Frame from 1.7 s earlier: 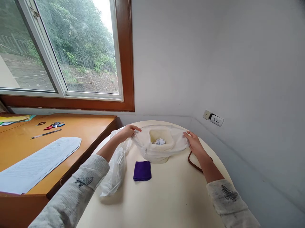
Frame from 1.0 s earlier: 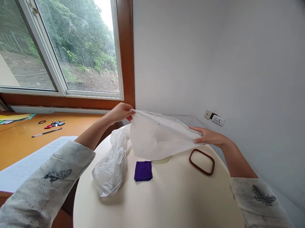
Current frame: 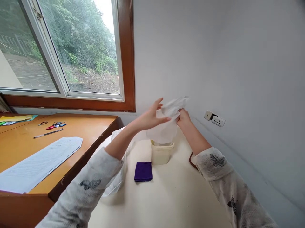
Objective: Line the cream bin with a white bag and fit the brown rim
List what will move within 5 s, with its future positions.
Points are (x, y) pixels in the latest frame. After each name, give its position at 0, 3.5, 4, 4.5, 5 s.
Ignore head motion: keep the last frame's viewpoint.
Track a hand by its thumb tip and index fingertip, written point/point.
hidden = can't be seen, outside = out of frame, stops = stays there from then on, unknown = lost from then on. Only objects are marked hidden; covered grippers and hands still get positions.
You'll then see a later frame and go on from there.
white bag with paper scraps: (166, 122) (159, 176) (158, 168) (160, 165) (160, 171)
right hand: (174, 108)/(176, 108) (157, 167)/(155, 136) (179, 155)/(179, 155) (183, 147)/(179, 148) (183, 158)/(178, 158)

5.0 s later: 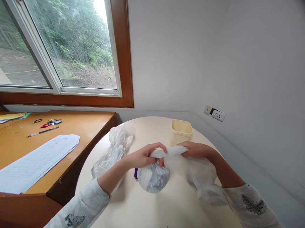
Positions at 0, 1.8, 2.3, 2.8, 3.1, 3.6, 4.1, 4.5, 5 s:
white bag with paper scraps: (160, 170) (152, 186) (158, 171) (159, 161) (161, 157) (161, 149) (162, 156) (162, 160) (162, 159)
left hand: (156, 163)/(166, 153) (162, 172)/(170, 166) (163, 158)/(164, 150) (159, 157)/(158, 157) (159, 153)/(159, 156) (157, 157)/(160, 157) (162, 154)/(163, 159) (166, 155)/(160, 159) (164, 151)/(158, 158)

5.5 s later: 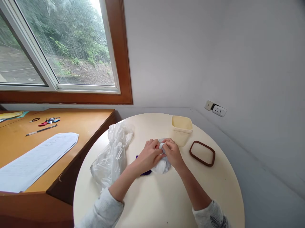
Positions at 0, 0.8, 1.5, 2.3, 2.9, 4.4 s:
white bag with paper scraps: (163, 158) (156, 157) (159, 152) (150, 138) (164, 117) (163, 125)
left hand: (164, 154)/(159, 160) (155, 141)/(156, 148) (161, 161)/(160, 143) (150, 133)/(151, 131) (157, 117)/(159, 114) (168, 139)/(169, 134)
right hand: (164, 145)/(163, 151) (164, 149)/(163, 147) (157, 151)/(158, 141) (169, 148)/(171, 137) (174, 157)/(170, 154) (150, 172)/(149, 168)

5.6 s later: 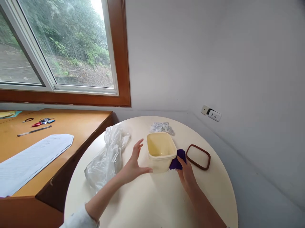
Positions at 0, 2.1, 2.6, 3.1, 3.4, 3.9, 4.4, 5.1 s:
cream plastic bin: (161, 152) (165, 160) (166, 162) (166, 162) (165, 158) (168, 161) (167, 157) (164, 153)
purple cloth: (178, 160) hidden hidden hidden (164, 174) hidden hidden (169, 171)
left hand: (152, 168)/(144, 140) (158, 179)/(150, 148) (160, 180)/(153, 152) (157, 176)/(153, 152) (157, 175)/(151, 150) (159, 176)/(158, 151) (155, 172)/(160, 144) (153, 170)/(155, 138)
right hand: (178, 156)/(178, 152) (152, 172)/(147, 161) unknown

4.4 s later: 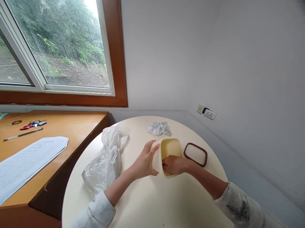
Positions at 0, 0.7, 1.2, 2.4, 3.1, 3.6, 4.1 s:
cream plastic bin: (167, 156) (164, 152) (165, 150) (163, 156) (164, 155) (167, 159) (166, 157)
purple cloth: hidden (169, 170) (165, 167) hidden (159, 169) (164, 169) hidden
left hand: (156, 172)/(160, 144) (154, 170)/(155, 137) (160, 169)/(151, 145) (156, 170)/(151, 146) (156, 169)/(153, 145) (158, 170)/(158, 149) (156, 170)/(158, 144)

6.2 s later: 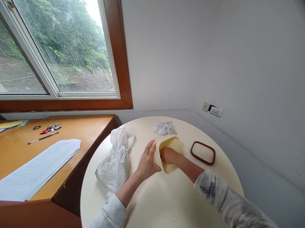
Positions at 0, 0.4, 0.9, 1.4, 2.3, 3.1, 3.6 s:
cream plastic bin: (168, 153) (167, 150) (169, 153) (167, 151) (169, 147) (169, 152) (170, 153)
left hand: (160, 166)/(156, 142) (159, 165)/(155, 140) (163, 167)/(159, 141) (160, 165)/(156, 140) (161, 164)/(153, 139) (161, 163)/(162, 146) (160, 163)/(163, 146)
right hand: (160, 159)/(158, 159) (170, 163)/(163, 165) (174, 164)/(165, 164) (170, 164)/(160, 167) (174, 166)/(168, 167) unknown

